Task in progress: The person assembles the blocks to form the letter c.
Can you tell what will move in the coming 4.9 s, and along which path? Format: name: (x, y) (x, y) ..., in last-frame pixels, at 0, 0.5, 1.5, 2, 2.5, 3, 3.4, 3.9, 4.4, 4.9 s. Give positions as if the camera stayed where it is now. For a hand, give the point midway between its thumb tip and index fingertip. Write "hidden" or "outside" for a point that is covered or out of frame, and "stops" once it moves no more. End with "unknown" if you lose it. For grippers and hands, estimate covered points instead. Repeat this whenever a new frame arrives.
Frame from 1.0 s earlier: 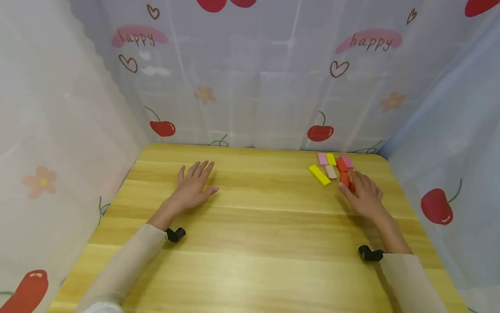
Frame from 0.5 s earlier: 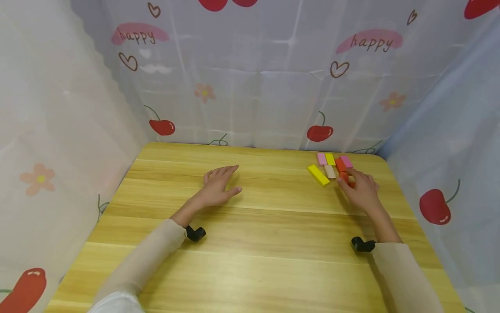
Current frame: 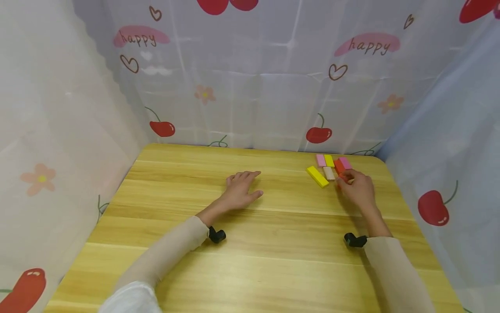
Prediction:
long yellow block: (317, 176) (317, 176) (317, 176) (318, 176) (318, 174) (318, 174) (319, 176) (318, 177) (315, 178) (305, 176)
left hand: (264, 182) (285, 182) (309, 175) (316, 173) (321, 173) (324, 175) (324, 176) (322, 179) (319, 180) (309, 177)
right hand: (342, 176) (336, 175) (333, 174) (333, 173) (336, 174) (336, 175) (334, 177) (334, 177) (332, 174) (329, 174)

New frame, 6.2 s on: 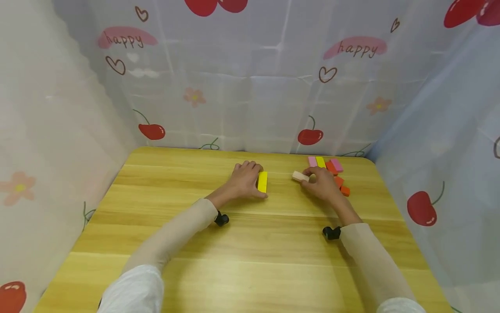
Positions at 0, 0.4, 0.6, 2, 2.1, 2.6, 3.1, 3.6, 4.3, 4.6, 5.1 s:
long yellow block: (263, 181) (250, 184) (244, 185) (222, 192) stops
natural wood block: (300, 177) (292, 177) (288, 178) (265, 178) (263, 177) (256, 178) (251, 179) (247, 178) (239, 178) (236, 178) (233, 178)
left hand: (268, 183) (256, 185) (249, 186) (227, 194) stops
right hand: (305, 178) (297, 179) (293, 179) (269, 179) (268, 179) (260, 179) (254, 178) (250, 178) (243, 177) (240, 177) (236, 177)

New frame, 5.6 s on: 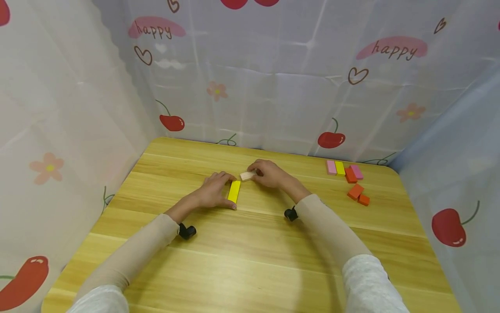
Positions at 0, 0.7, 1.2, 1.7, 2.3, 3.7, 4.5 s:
right hand: (252, 174) (249, 174) (248, 174) (249, 174) (248, 172) (310, 161) (334, 167)

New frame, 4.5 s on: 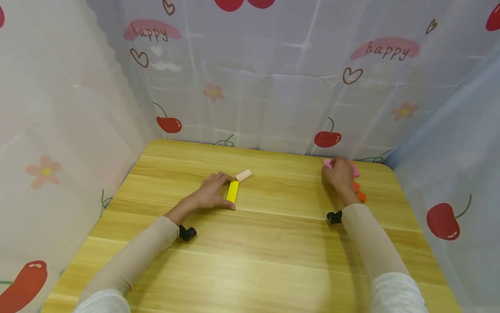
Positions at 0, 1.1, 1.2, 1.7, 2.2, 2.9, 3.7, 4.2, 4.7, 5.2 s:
pink block: (327, 163) (325, 164) (325, 164) (323, 165) (322, 166) (321, 167) (315, 168) (309, 169) (303, 170) (299, 173)
right hand: (331, 166) (328, 168) (328, 168) (327, 168) (326, 168) (323, 168) (319, 169) (313, 170) (307, 171) (303, 173)

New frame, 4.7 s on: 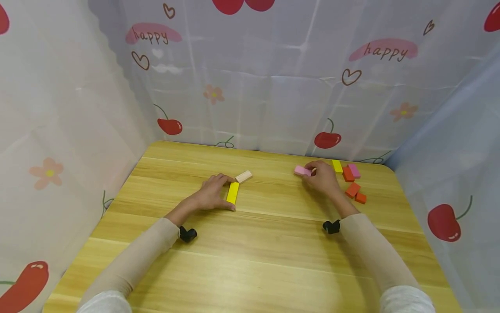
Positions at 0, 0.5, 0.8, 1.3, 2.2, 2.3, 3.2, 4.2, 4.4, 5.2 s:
pink block: (302, 171) (298, 174) (295, 174) (289, 174) (279, 175) (277, 175) (271, 174) (264, 172) (263, 172) (260, 172)
right hand: (307, 172) (303, 174) (300, 175) (294, 175) (283, 176) (282, 177) (275, 175) (267, 173) stops

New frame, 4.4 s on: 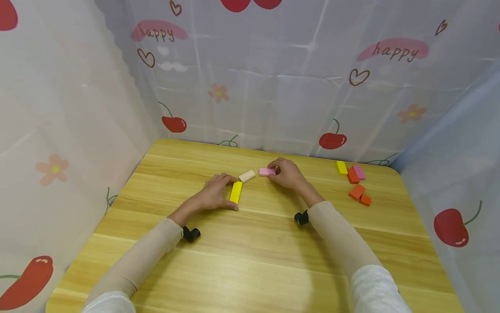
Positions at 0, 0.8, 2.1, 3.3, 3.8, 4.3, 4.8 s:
right hand: (271, 173) (268, 172) (280, 170) (338, 165) (347, 169) (344, 170) (342, 170)

